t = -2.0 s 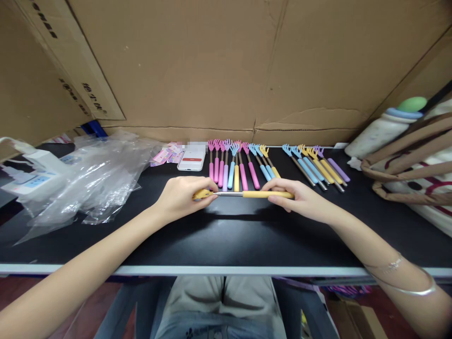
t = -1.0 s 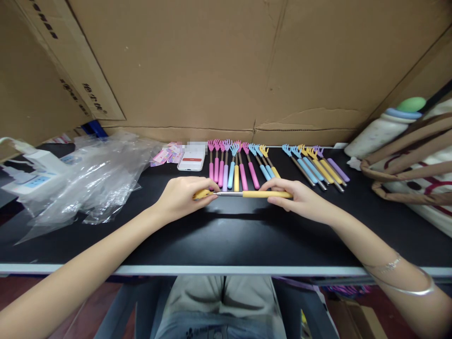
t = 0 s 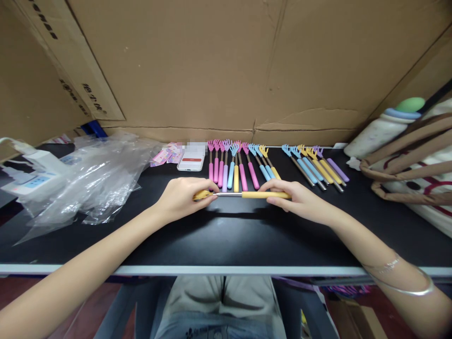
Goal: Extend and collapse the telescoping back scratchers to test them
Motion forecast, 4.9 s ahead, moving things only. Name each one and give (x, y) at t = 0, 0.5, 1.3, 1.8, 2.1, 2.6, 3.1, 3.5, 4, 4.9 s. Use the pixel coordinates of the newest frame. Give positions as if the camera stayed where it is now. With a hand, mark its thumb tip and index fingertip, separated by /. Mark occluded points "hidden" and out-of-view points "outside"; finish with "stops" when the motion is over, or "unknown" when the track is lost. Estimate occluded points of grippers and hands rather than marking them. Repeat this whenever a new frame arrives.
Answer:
yellow telescoping back scratcher: (240, 195) (240, 195) (240, 194) (240, 194) (240, 194) (240, 194) (240, 193) (236, 203) (240, 198) (242, 195)
left hand: (214, 195)/(216, 193) (214, 195)/(216, 193) (217, 195)/(216, 193) (216, 193)/(215, 192) (214, 194)/(214, 193) (214, 193)/(214, 193) (215, 193)/(214, 192) (221, 202)/(216, 201) (219, 199)/(218, 196) (213, 198)/(217, 192)
right hand: (266, 200)/(259, 194) (267, 200)/(259, 194) (266, 199)/(259, 195) (266, 198)/(260, 194) (266, 198)/(259, 195) (267, 198)/(259, 195) (261, 196)/(260, 193) (233, 203)/(234, 203) (238, 199)/(244, 199) (254, 198)/(248, 195)

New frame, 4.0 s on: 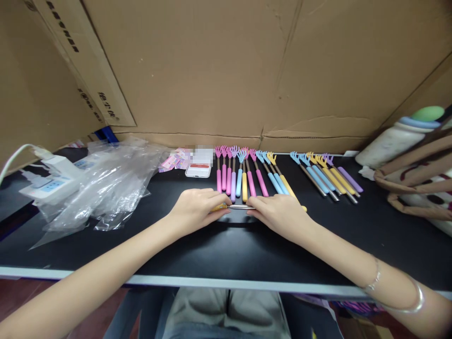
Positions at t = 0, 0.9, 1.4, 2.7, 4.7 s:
yellow telescoping back scratcher: (248, 207) (250, 204) (253, 209) (255, 213) (255, 213)
left hand: (227, 208)/(226, 205) (221, 207)/(225, 201) (223, 215)/(226, 206) (220, 215)/(222, 205) unknown
right hand: (247, 209)/(252, 208) (263, 209)/(257, 205) (271, 212)/(261, 209) (276, 214)/(270, 209) (276, 217)/(270, 214)

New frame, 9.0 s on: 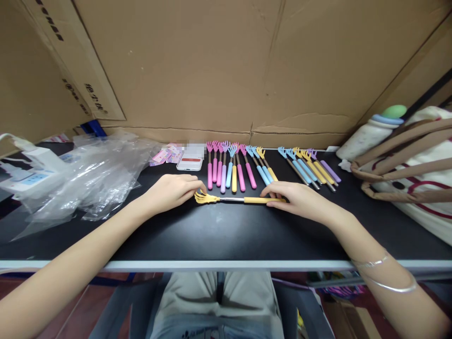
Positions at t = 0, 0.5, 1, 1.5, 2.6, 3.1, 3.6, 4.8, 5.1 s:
yellow telescoping back scratcher: (241, 200) (241, 200) (241, 200) (241, 200) (239, 202) (237, 199) (241, 190) (252, 175) (248, 182)
left hand: (196, 188)/(203, 192) (195, 189)/(201, 193) (195, 188)/(201, 193) (196, 189)/(201, 192) (209, 203)/(210, 197) (218, 202)/(214, 200) (179, 190)/(168, 192) (145, 168)/(133, 169) (190, 180)/(179, 183)
right hand: (268, 203)/(265, 199) (268, 203)/(265, 199) (269, 202)/(266, 200) (269, 203)/(265, 200) (262, 205)/(257, 203) (247, 203)/(243, 198) (298, 196)/(295, 194) (355, 185)/(352, 181) (307, 185)/(303, 183)

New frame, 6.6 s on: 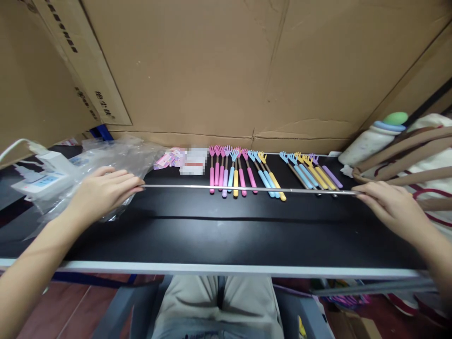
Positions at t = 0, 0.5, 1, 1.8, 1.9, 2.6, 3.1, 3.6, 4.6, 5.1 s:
yellow telescoping back scratcher: (250, 189) (249, 189) (241, 201) (243, 195) (245, 198) (250, 187) (250, 186) (243, 196) (242, 205) (245, 188)
left hand: (141, 185)/(139, 186) (147, 185)/(141, 184) (199, 199)/(192, 201) (179, 192)/(170, 193) (172, 194)/(164, 194) (134, 179)/(122, 182) (138, 178)/(126, 179) (188, 193)/(178, 195) (229, 203)/(220, 203) (171, 183)/(162, 184)
right hand: (356, 196)/(350, 193) (345, 196)/(342, 193) (284, 205)/(280, 204) (306, 204)/(302, 201) (318, 204)/(313, 202) (361, 194)/(357, 193) (360, 196)/(356, 193) (294, 200)/(293, 199) (249, 209)/(250, 208) (313, 195)/(312, 190)

